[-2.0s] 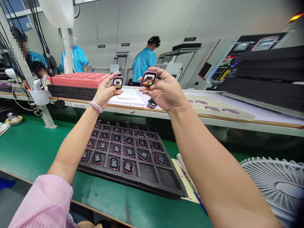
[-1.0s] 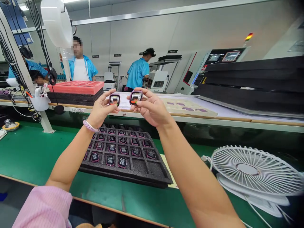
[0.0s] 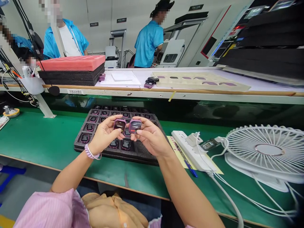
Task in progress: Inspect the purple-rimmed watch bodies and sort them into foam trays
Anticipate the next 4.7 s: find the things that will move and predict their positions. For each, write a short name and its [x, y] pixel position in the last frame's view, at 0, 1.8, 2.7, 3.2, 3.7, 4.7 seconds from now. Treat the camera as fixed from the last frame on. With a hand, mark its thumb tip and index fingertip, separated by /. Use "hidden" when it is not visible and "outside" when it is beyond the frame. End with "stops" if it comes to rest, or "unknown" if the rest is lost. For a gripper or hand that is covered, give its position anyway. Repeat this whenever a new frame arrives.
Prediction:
purple-rimmed watch body: [120, 125] hidden [145, 142] [149, 148] [145, 148] hidden
purple-rimmed watch body: [135, 126] hidden [160, 147] [162, 151] [160, 150] hidden

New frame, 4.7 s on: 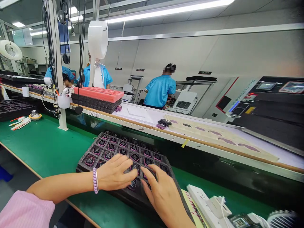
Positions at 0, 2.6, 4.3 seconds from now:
purple-rimmed watch body: hidden [26, 165] [31, 160]
purple-rimmed watch body: hidden [37, 172] [40, 165]
dark foam tray of lit watches: [127, 165] [36, 149] [47, 142]
dark foam tray of unlit watches: hidden [117, 164] [126, 184]
right hand: [149, 177]/[143, 172] [56, 153]/[61, 152] [172, 199]/[166, 192]

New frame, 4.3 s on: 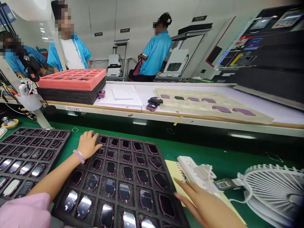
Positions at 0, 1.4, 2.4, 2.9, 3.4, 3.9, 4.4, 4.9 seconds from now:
purple-rimmed watch body: [114, 142] [111, 136] stops
purple-rimmed watch body: [126, 144] [119, 136] stops
left hand: [102, 144]/[97, 136] [115, 138]/[114, 133] stops
right hand: [165, 182]/[159, 173] [122, 135]/[118, 131] [123, 137]/[120, 131] stops

